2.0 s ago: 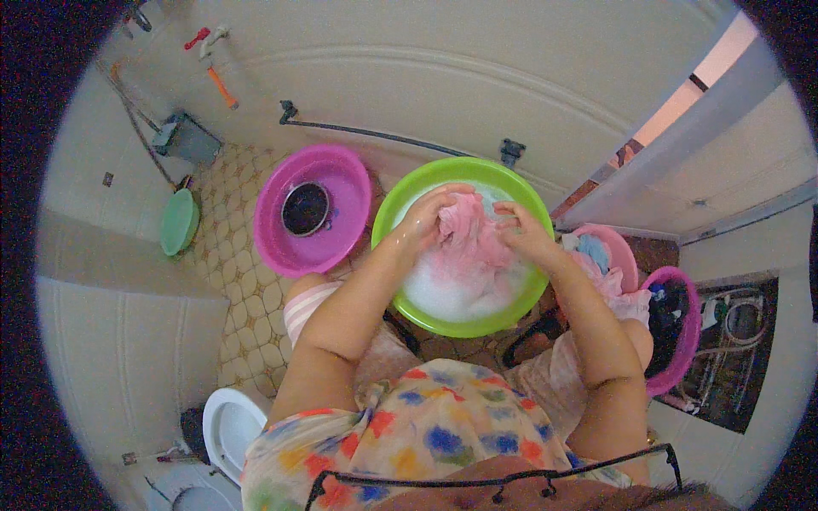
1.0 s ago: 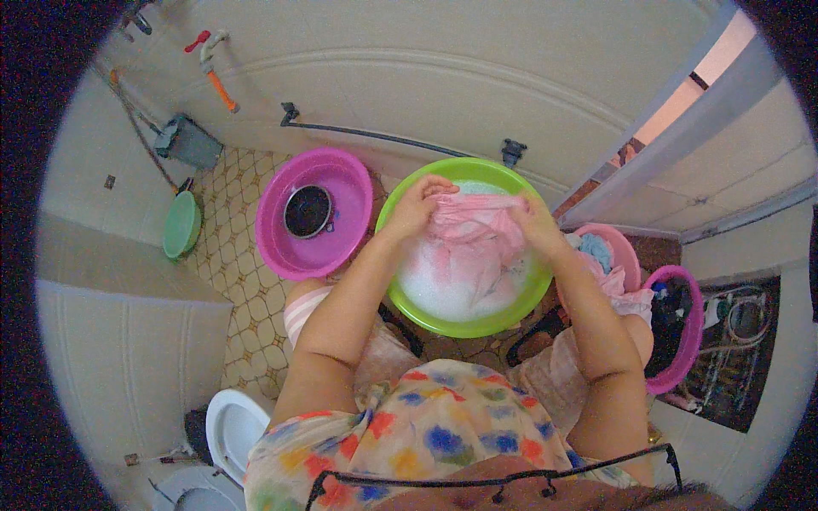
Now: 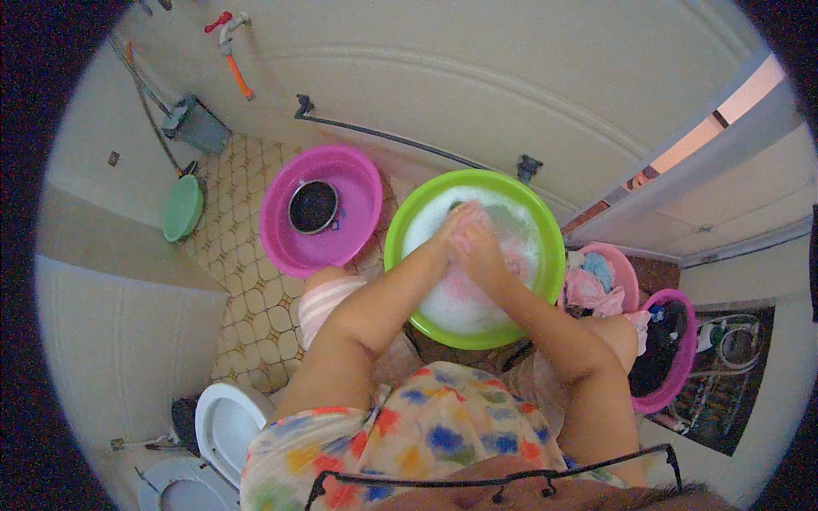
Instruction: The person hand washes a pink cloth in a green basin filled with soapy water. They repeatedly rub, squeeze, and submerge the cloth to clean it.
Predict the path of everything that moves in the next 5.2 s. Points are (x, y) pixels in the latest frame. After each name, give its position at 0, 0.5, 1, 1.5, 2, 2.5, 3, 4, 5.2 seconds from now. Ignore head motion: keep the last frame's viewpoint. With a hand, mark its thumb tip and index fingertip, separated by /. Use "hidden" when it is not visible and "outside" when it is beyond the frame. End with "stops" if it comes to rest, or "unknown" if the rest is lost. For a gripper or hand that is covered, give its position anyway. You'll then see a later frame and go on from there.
pink cloth: (483, 262) (481, 264) (471, 269) (481, 280) (477, 283) (468, 292) (477, 260) (482, 276) (478, 279)
left hand: (470, 204)/(480, 212) (474, 212)/(481, 213) (472, 214)/(480, 213) (476, 211)/(493, 222) (483, 212)/(497, 221) (476, 213)/(491, 222) (465, 209)/(469, 204) (472, 210)/(487, 222) (474, 209)/(489, 223)
right hand: (457, 242)/(460, 234) (493, 214)/(499, 214) (478, 225)/(485, 211) (478, 228)/(479, 218) (473, 227)/(481, 227) (468, 225)/(476, 229) (489, 215)/(496, 220) (482, 222)/(483, 223) (478, 229)/(482, 228)

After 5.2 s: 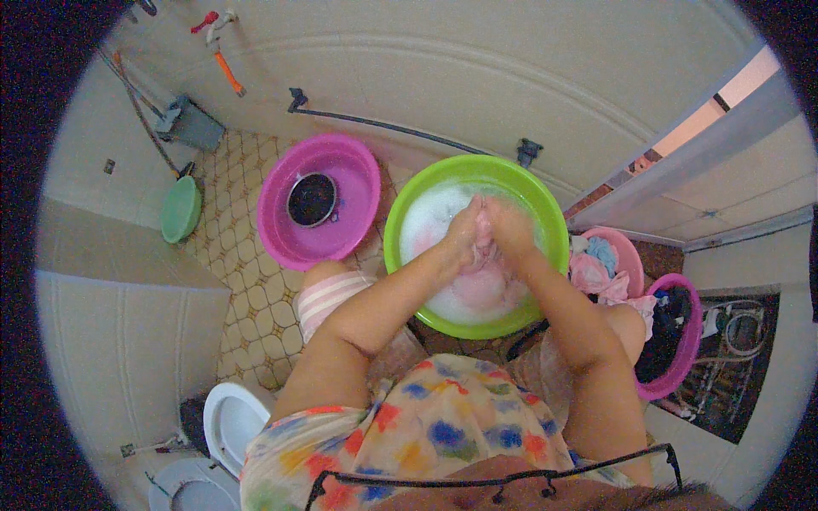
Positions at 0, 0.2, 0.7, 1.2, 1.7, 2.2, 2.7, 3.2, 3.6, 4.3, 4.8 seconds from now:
pink cloth: (483, 266) (481, 256) (484, 262) (487, 264) (495, 252) (480, 236) (478, 256) (475, 273) (485, 258) stops
left hand: (477, 196)/(493, 210) (468, 197)/(477, 200) (481, 204)/(488, 202) (482, 199)/(500, 210) (492, 231)/(501, 223) (465, 181)/(470, 174) (469, 225)/(472, 208) (481, 202)/(486, 199) (483, 204)/(495, 206) (475, 201)/(494, 204) (482, 198)/(498, 209)
right hand: (482, 216)/(486, 215) (489, 207)/(495, 208) (480, 212)/(482, 211) (486, 224)/(492, 220) (527, 186)/(518, 198) (510, 202)/(506, 208) (481, 223)/(481, 215) (454, 236)/(457, 228) (490, 212)/(491, 211) (474, 222)/(475, 216) (488, 210)/(495, 208)

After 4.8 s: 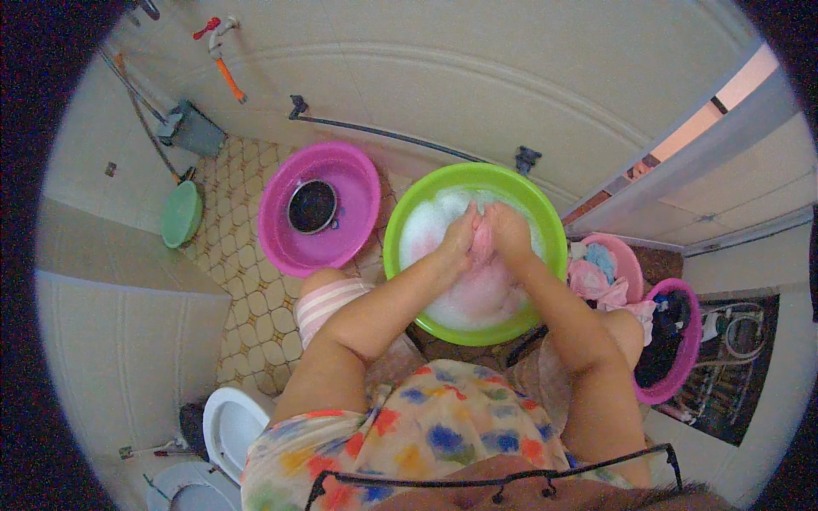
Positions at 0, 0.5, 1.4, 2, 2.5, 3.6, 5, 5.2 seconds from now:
pink cloth: (482, 266) (476, 259) (480, 259) (482, 249) (474, 260) (478, 263) (490, 259) (471, 250)
left hand: (478, 206)/(493, 217) (474, 200)/(495, 211) (471, 226)/(490, 213) (449, 209)/(450, 199) (460, 203)/(465, 199) (468, 212)/(472, 209) (486, 239)/(496, 230) (465, 213)/(479, 207)
right hand: (483, 218)/(491, 215) (473, 230)/(477, 219) (493, 244)/(490, 221) (509, 209)/(514, 205) (476, 213)/(478, 212) (491, 221)/(497, 210) (512, 200)/(507, 203) (487, 256)/(479, 247)

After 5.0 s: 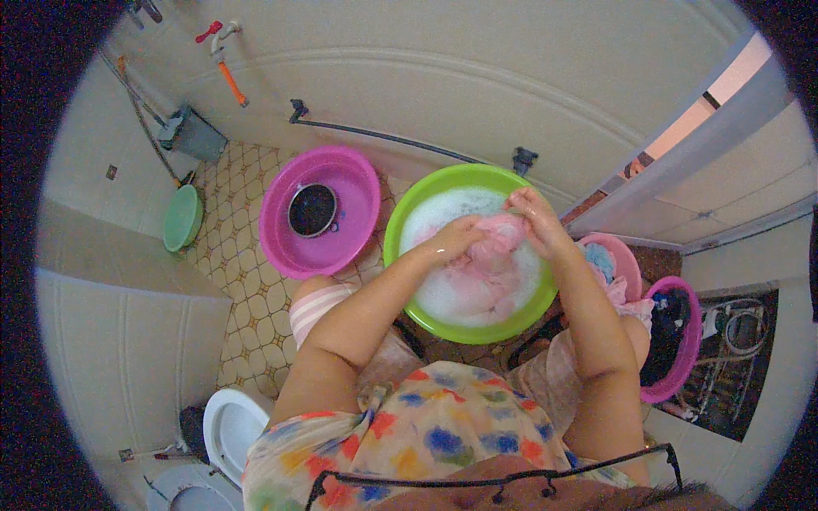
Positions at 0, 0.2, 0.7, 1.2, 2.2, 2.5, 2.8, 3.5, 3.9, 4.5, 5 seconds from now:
pink cloth: (489, 258) (471, 250) (481, 244) (478, 263) (473, 260) (474, 271) (475, 277) (463, 238) (498, 249) (483, 246) (469, 260)
left hand: (485, 239)/(495, 230) (465, 213)/(478, 207) (453, 205)/(461, 197) (467, 224)/(473, 214) (458, 210)/(462, 207) (466, 212)/(470, 211) (466, 216)/(470, 207) (418, 169)/(436, 174) (481, 240)/(488, 227) (454, 208)/(455, 202) (462, 211)/(466, 206)
right hand: (510, 200)/(506, 203) (487, 256)/(479, 247) (512, 216)/(498, 212) (483, 228)/(484, 213) (488, 226)/(488, 229) (490, 226)/(489, 224) (448, 253)/(445, 246) (493, 235)/(497, 246) (520, 206)/(514, 208) (508, 215)/(507, 210) (484, 221)/(488, 212)

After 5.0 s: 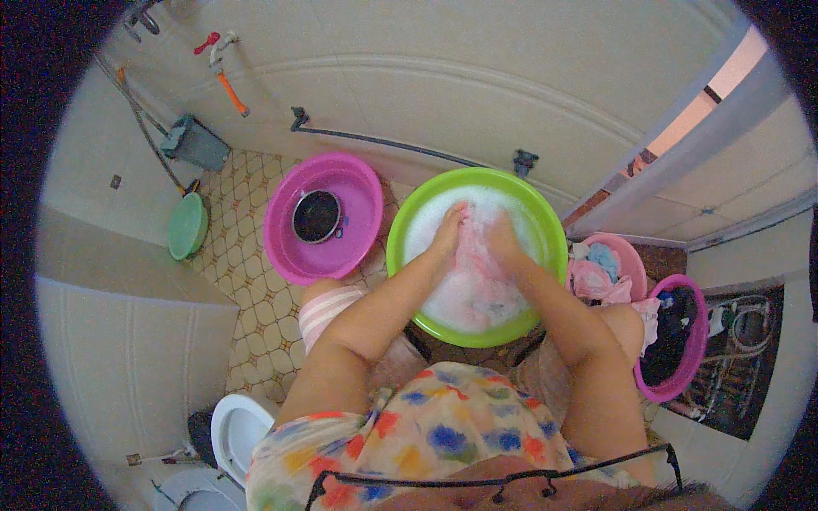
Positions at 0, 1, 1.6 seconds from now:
pink cloth: (474, 262) (471, 263) (470, 281)
left hand: (466, 213)/(470, 207) (462, 220)/(468, 217) (479, 215)/(498, 229)
right hand: (488, 222)/(492, 213) (482, 237)/(487, 230) (462, 251)/(466, 248)

